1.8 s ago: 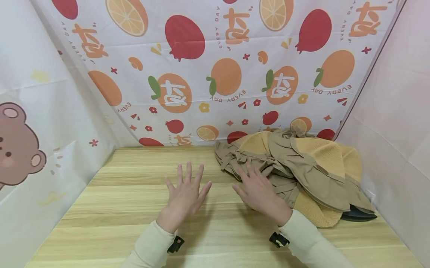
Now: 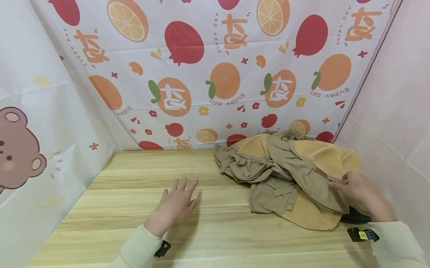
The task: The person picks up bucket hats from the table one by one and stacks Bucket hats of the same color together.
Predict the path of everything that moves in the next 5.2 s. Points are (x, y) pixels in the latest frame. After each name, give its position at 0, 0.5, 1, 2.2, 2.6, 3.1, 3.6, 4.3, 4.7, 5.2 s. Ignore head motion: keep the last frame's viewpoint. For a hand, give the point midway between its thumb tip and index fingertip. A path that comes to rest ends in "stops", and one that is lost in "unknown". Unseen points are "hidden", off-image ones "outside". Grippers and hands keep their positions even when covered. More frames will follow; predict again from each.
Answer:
straw bucket hat with khaki brim: (314, 168) (313, 169) (313, 170) (306, 158) (294, 168) (259, 185) (247, 190) (232, 185) (222, 185) (203, 179)
left hand: (186, 191) (184, 192) (185, 191) (184, 186) (190, 180) (198, 173) (192, 189) (174, 183) (163, 182) (153, 175)
right hand: (327, 183) (328, 184) (330, 186) (338, 173) (326, 176) (294, 180) (277, 181) (262, 178) (255, 185) (235, 179)

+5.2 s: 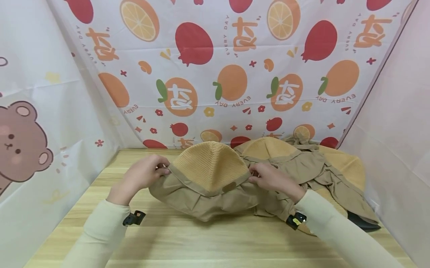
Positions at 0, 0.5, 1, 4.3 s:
straw bucket hat with khaki brim: (208, 179) (187, 177) (172, 172) (150, 180)
left hand: (158, 174) (138, 168) (122, 161) (106, 163)
right hand: (239, 181) (219, 179) (203, 174) (178, 175)

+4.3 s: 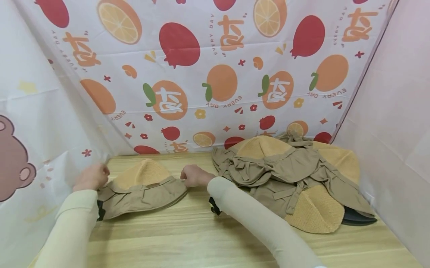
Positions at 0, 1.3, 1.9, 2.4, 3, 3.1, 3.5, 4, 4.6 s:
straw bucket hat with khaki brim: (142, 188) (130, 186) stops
straw bucket hat with ruffled khaki brim and bow: (267, 159) (267, 159) (265, 159) (267, 157) (264, 155) (263, 155) (256, 160) (241, 174) (226, 178)
left hand: (95, 174) (157, 179) (163, 185) (165, 186) (167, 186) (167, 185) (168, 182) (176, 183) (171, 197)
right hand: (172, 181) (275, 142) (286, 148) (286, 144) (279, 139) (278, 139) (271, 141) (260, 147) (251, 154)

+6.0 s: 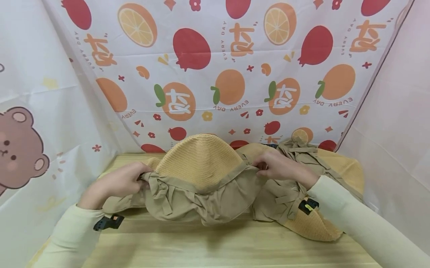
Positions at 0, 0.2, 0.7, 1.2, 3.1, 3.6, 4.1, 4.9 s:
straw bucket hat with ruffled khaki brim and bow: (202, 179) (194, 176) (171, 168) (157, 164) (139, 176) (141, 178) (145, 178) (153, 179)
left hand: (136, 185) (130, 183) (117, 168) (100, 162) unknown
right hand: (247, 174) (241, 170) (224, 166) (204, 163) (176, 173) (176, 175) (166, 177) (156, 190)

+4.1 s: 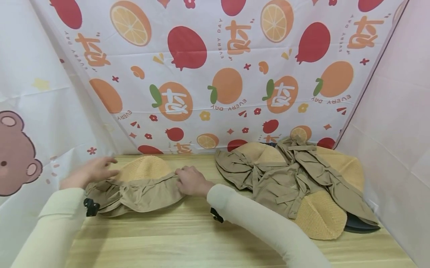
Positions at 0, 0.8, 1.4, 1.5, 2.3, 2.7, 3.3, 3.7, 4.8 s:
straw bucket hat with ruffled khaki brim and bow: (141, 184) (151, 184) (143, 185) stops
right hand: (164, 179) (154, 193) (161, 188) (165, 184) (239, 163) (285, 161) (326, 163) (336, 166) (353, 192)

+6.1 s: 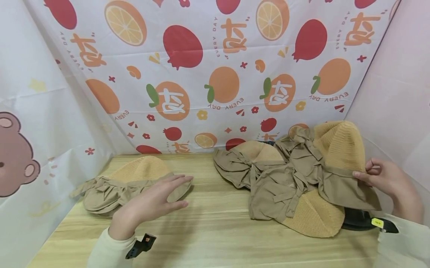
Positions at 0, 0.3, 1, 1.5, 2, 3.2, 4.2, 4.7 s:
straw bucket hat with ruffled khaki brim and ties: (333, 161) (328, 154) (300, 153) (259, 173) (238, 191) (223, 208) (216, 208) (209, 203)
left hand: (180, 191) (178, 191) (179, 191) (175, 180) (171, 177) (161, 199) (155, 198) (144, 196)
right hand: (351, 174) (348, 166) (328, 164) (292, 173) (271, 185) (251, 203) (266, 211) (260, 206)

